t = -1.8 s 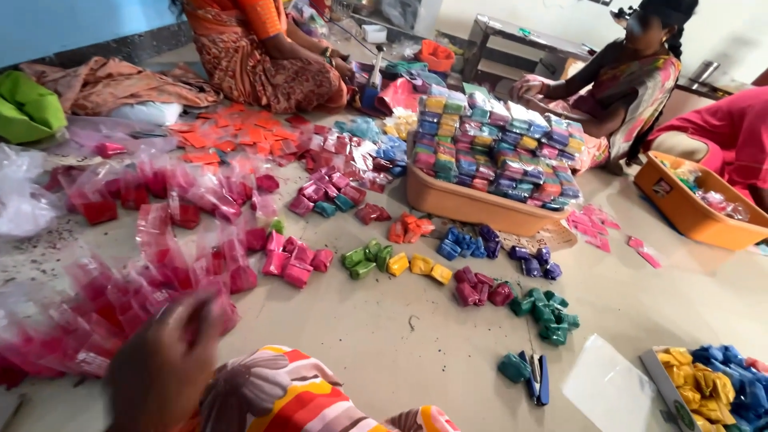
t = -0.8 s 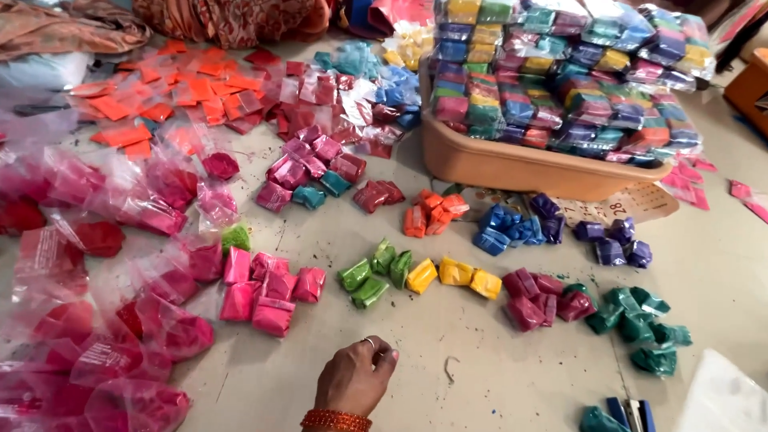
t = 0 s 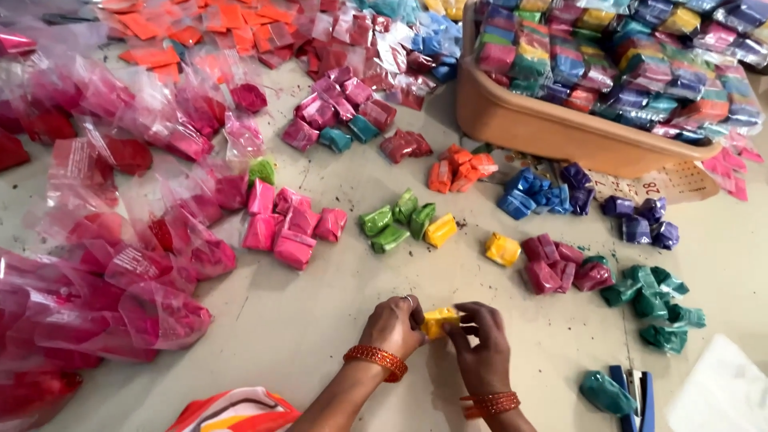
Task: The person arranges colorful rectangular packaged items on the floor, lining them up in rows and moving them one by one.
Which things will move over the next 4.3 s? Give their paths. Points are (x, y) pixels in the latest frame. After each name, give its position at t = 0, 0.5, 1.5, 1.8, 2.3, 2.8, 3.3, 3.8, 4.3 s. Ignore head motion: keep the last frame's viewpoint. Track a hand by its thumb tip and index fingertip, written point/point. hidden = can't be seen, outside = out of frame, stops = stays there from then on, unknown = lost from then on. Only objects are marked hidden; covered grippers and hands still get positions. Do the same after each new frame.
yellow packet: (440, 322) (444, 319) (443, 327) (444, 333) (441, 330) (440, 332) (431, 330) (436, 331) (428, 331)
maroon packet: (541, 277) (541, 277) (541, 277) (541, 277) (541, 277) (541, 277) (503, 312) (480, 328) (447, 334)
left hand: (426, 336)/(417, 321) (436, 327)/(427, 321) (432, 334)/(422, 324) (443, 326)/(422, 331) (437, 312)/(415, 319) (443, 323)/(417, 313) (432, 311)/(414, 302) (433, 330)/(422, 321) (426, 329)/(412, 316)
right hand: (448, 327)/(455, 313) (455, 332)/(457, 327) (454, 334)/(460, 336) (457, 325)/(463, 332) (451, 320)/(463, 331) (481, 301)/(493, 299) (504, 322)/(516, 300) (478, 352)/(489, 314) (459, 353)/(455, 318)

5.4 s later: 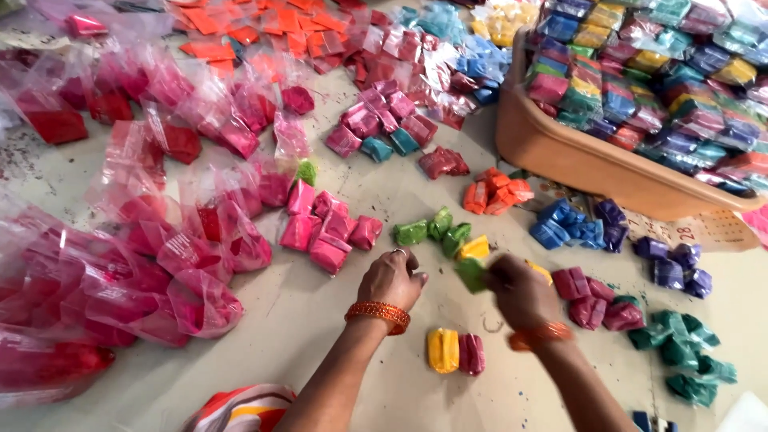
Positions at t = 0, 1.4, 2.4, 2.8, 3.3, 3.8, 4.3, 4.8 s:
light green packet: (472, 275) (499, 357) (524, 332) (532, 336) (535, 335) (526, 347) (518, 349) (516, 336)
left hand: (423, 275)/(410, 265) (467, 314)/(460, 303) (520, 332)/(502, 319) (522, 333)/(512, 321) (524, 339)/(522, 330) (516, 337)/(511, 329) (526, 337)/(495, 307) (519, 340)/(509, 317)
right hand: (487, 277)/(492, 272) (510, 358)/(513, 352) (534, 345)/(542, 342) (543, 353)/(555, 349) (549, 354)/(552, 341) (545, 361)/(551, 352) (566, 356)/(547, 343) (535, 353)/(536, 322)

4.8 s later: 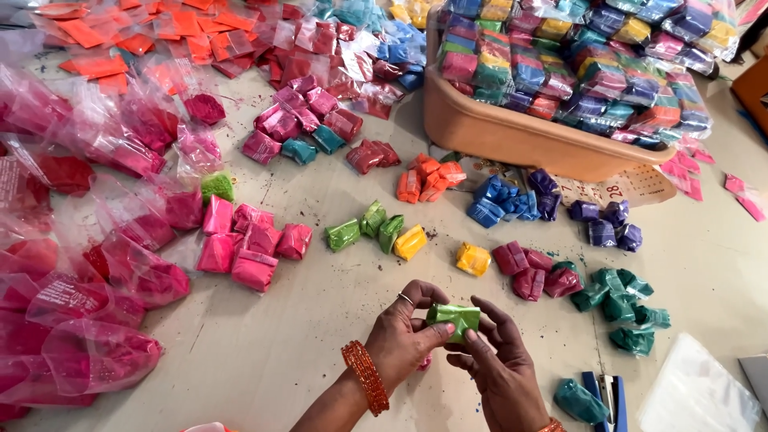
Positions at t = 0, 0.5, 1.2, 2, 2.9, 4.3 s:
light green packet: (455, 322) (458, 335) (453, 330) (450, 348) (432, 335) (432, 335)
pink packet: (253, 270) (253, 270) (253, 270) (253, 270) (347, 338) outside
left hand: (451, 326)/(441, 304) (447, 322)/(447, 317) (455, 339)/(436, 303) (440, 347)/(435, 324) (355, 323)/(353, 311) (429, 428)/(428, 421)
right hand: (473, 335)/(473, 303) (482, 335)/(479, 323) (468, 341)/(467, 317) (452, 357)/(449, 341) (453, 366)/(464, 361) outside/(458, 430)

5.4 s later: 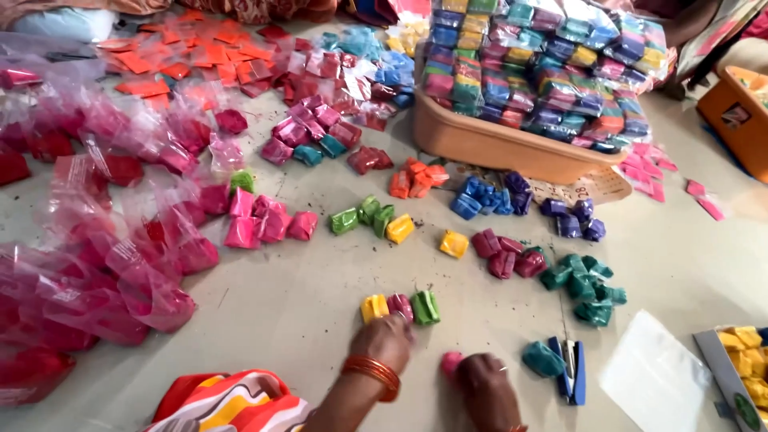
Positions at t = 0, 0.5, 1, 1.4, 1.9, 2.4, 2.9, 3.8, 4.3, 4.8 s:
yellow packet: (374, 308) (367, 314) (327, 293) stops
pink packet: (452, 364) (428, 314) (401, 305) stops
yellow packet: (454, 244) (454, 244) (454, 244) (448, 242) (411, 230) stops
blue packet: (466, 206) (466, 206) (466, 206) (466, 206) (460, 203) (433, 310) (420, 302) (415, 297) stops
orange packet: (400, 184) (400, 184) (400, 184) (400, 184) (400, 184) (400, 184) (400, 184) (400, 184) (388, 183) (415, 190)
left hand: (410, 335)/(398, 335) (369, 339)/(356, 289) (335, 273)/(312, 233) (290, 214)/(277, 215) (297, 225)/(285, 227) (311, 228)/(299, 227) (318, 231)/(306, 227) (314, 229)/(297, 225) stops
right hand: (462, 373)/(461, 367) (429, 312)/(440, 313) (442, 289)/(451, 295) (446, 256)/(458, 228) (467, 212)/(471, 194) (447, 305)/(454, 309) (423, 322)/(437, 291) (412, 197)/(419, 197) (395, 184)/(407, 183) (430, 206)/(438, 208)

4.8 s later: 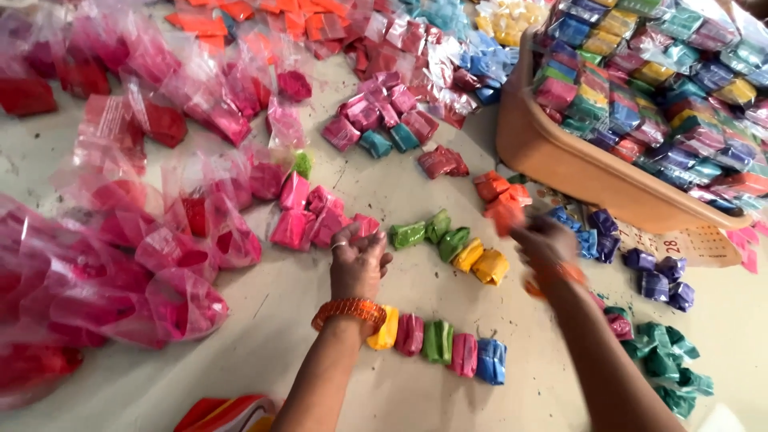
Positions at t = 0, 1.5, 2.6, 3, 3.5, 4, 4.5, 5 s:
orange packet: (505, 216) (515, 360) stops
dark green packet: hidden hidden (536, 361) (557, 365) (563, 359) (535, 361) (540, 369) (540, 369)
teal packet: outside outside outside outside outside outside outside (589, 431)
left hand: (382, 236)/(362, 227) (365, 231)/(345, 228) (374, 239)/(355, 232) (377, 238)/(360, 231) (382, 237)/(365, 231) (386, 238)/(370, 230) stops
right hand: (513, 233)/(519, 236) (624, 310)/(636, 303) (539, 359)/(542, 360) (564, 365)/(573, 364) (551, 377)/(575, 355) (534, 399)/(546, 356) (556, 403)/(552, 359) (597, 422)/(595, 416)

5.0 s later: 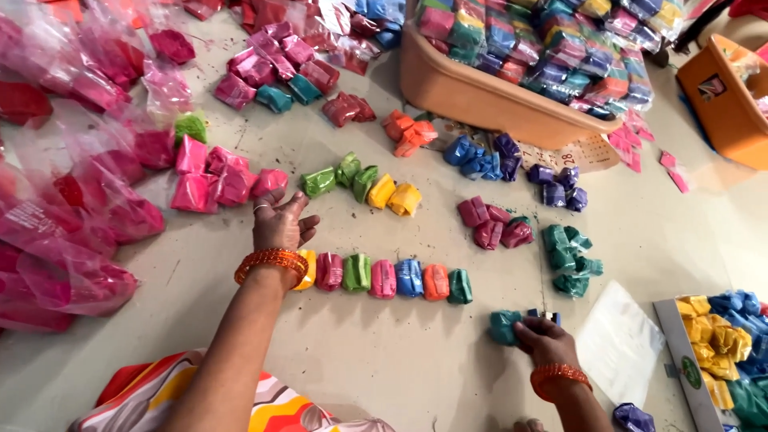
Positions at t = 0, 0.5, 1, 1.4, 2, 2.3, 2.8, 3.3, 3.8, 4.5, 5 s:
teal packet: (505, 328) (493, 305) (487, 306) (478, 326) (468, 378) (485, 364) (458, 406) (446, 419) (451, 423) outside outside
blue stapler: (545, 319) (545, 319) (545, 319) (545, 319) (545, 319) (545, 319) (545, 319) (517, 341) (512, 356) (453, 387) (460, 391)
left hand: (300, 194)/(286, 191) (302, 199)/(286, 194) (303, 198)/(285, 195) (432, 300)/(432, 282) (463, 358)/(458, 333) (456, 340)/(438, 334) (416, 347)/(408, 346) (408, 392)/(403, 368) (413, 380)/(407, 364) (425, 374)/(420, 362) (438, 384)/(432, 373)
right hand: (520, 324)/(520, 320) (500, 302)/(502, 301) (498, 312)/(506, 307) (495, 327)/(492, 332) (475, 344)/(468, 331) (478, 341)/(482, 340) (458, 376)/(455, 366) (530, 356)/(516, 326) (516, 340)/(507, 328) (442, 402)/(451, 392) (449, 405)/(461, 392)

